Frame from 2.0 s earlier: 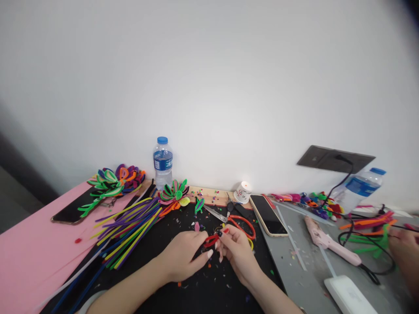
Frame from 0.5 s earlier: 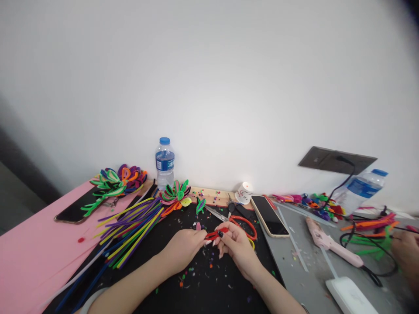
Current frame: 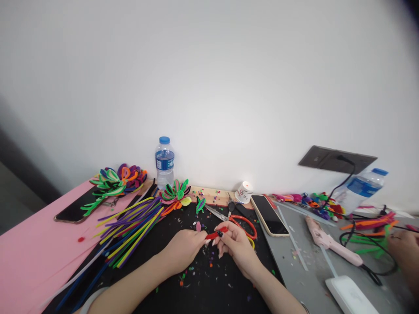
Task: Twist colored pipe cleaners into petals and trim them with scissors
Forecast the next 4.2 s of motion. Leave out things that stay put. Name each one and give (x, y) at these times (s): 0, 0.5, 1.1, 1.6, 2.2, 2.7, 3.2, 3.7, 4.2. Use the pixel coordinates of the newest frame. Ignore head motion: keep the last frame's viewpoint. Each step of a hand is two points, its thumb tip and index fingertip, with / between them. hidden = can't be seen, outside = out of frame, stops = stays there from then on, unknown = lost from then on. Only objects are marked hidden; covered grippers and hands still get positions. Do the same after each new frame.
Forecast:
red and black pipe cleaners: (213, 235) (213, 237) (213, 238) (217, 240) (212, 233) (211, 237) (216, 264) (217, 254) (217, 256)
left hand: (205, 240)/(202, 246) (207, 239)/(205, 246) (207, 236)/(207, 244) (208, 232)/(205, 252) (206, 227)/(203, 248) (207, 226)/(201, 246) (215, 249)/(204, 268) (213, 245)/(207, 254) (213, 247)/(207, 254)
right hand: (219, 232)/(218, 231) (218, 232)/(220, 238) (219, 233)/(225, 244) (216, 241)/(218, 248) (216, 238)/(220, 252) (221, 238)/(217, 239) (211, 258)/(215, 260) (213, 252)/(216, 257) (211, 253)/(216, 253)

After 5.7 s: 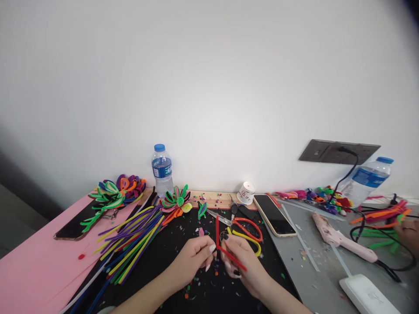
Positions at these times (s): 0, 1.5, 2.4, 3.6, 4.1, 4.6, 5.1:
red and black pipe cleaners: (219, 248) (223, 254) (212, 232) (206, 238) (206, 237) (211, 235) (206, 243)
left hand: (216, 245)/(213, 261) (220, 259)/(217, 269) (212, 236)/(218, 242) (210, 233)/(202, 242) (210, 233)/(207, 239) (210, 239)/(214, 227) (208, 234)/(210, 241)
right hand: (225, 237)/(228, 254) (220, 256)/(224, 267) (224, 236)/(223, 238) (216, 250)/(216, 255) (217, 244)/(220, 255) (222, 238)/(224, 247) (221, 239)/(223, 248)

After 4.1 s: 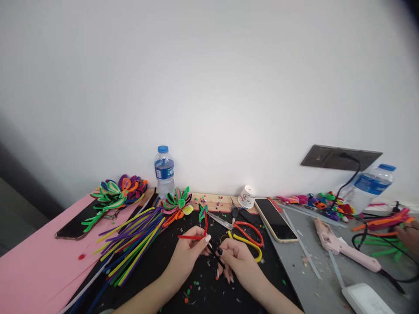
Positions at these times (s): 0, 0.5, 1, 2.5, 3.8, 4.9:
red and black pipe cleaners: (208, 240) (213, 238) (207, 246) (209, 242) (220, 245) (221, 247)
left hand: (212, 236)/(208, 242) (212, 242)/(216, 230) (209, 237)/(211, 244) (212, 238)/(209, 247) (219, 249)/(215, 257) (217, 251)/(217, 253)
right hand: (218, 247)/(221, 258) (223, 241)/(226, 250) (223, 243)/(225, 252) (231, 244)/(232, 246) (230, 236)/(236, 248) (229, 236)/(234, 247)

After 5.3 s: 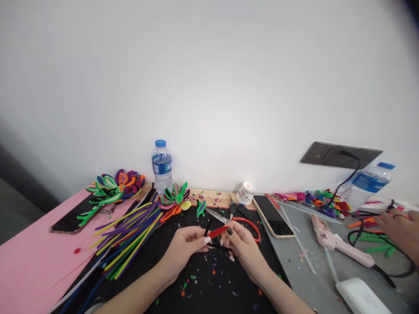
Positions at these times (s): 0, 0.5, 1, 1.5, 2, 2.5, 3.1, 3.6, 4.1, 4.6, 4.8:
red and black pipe cleaners: (215, 235) (217, 239) (216, 249) (216, 256) (217, 242) (213, 245) (215, 240) stops
left hand: (211, 238)/(212, 238) (215, 244)/(213, 251) (217, 254)/(211, 265) (218, 265)/(208, 273) (209, 242)/(203, 255) (213, 249)/(221, 242) (212, 241)/(213, 233) stops
right hand: (227, 229)/(226, 235) (218, 240)/(219, 242) (218, 243)/(219, 247) (215, 250)/(215, 254) (224, 234)/(226, 240) (225, 232)/(227, 242) (223, 234)/(227, 243) (222, 235)/(227, 245) (224, 232)/(229, 241) (221, 236)/(225, 244) (222, 235)/(225, 242)

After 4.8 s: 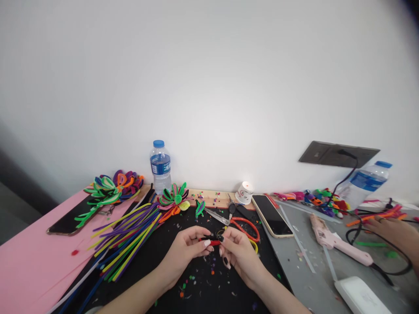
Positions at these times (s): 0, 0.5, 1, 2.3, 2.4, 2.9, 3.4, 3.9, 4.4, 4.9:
red and black pipe cleaners: (214, 242) (216, 240) (216, 240) (214, 244) (213, 247) (215, 236) (215, 237) (217, 244) (214, 240) (213, 230)
left hand: (210, 241)/(210, 235) (211, 242)/(211, 233) (211, 242)/(213, 238) (214, 249)/(215, 258) (215, 251)/(214, 260) (208, 236)/(207, 252) (208, 239)/(210, 252) (207, 247)/(208, 262) (209, 244)/(204, 261) (208, 234)/(204, 252)
right hand: (221, 235)/(225, 243) (223, 233)/(226, 241) (225, 230)/(226, 241) (217, 243)/(215, 241) (215, 246)/(217, 248) (224, 231)/(229, 240) (220, 235)/(222, 241) (213, 248)/(215, 249) (217, 241)/(220, 247) (229, 226)/(228, 230)

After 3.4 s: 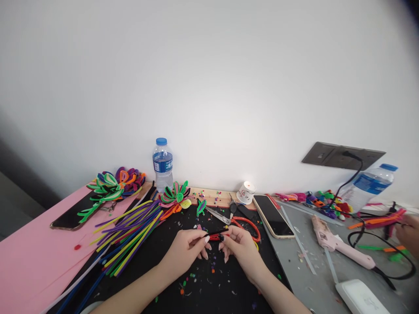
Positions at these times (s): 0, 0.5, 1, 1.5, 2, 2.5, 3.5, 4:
red and black pipe cleaners: (215, 235) (218, 243) (215, 239) (215, 229) (217, 238) (213, 252) (214, 256) (200, 222)
left hand: (209, 238)/(210, 251) (208, 246)/(208, 261) (210, 242)/(204, 259) (209, 232)/(205, 250) (216, 244)/(210, 262) (215, 247)/(215, 263) (217, 256)/(213, 272) (203, 223)/(202, 237)
right hand: (221, 234)/(223, 240) (214, 247)/(215, 248) (218, 240)/(221, 246) (230, 226)/(229, 229) (222, 235)/(222, 237) (217, 241)/(220, 248) (215, 250)/(220, 255) unknown

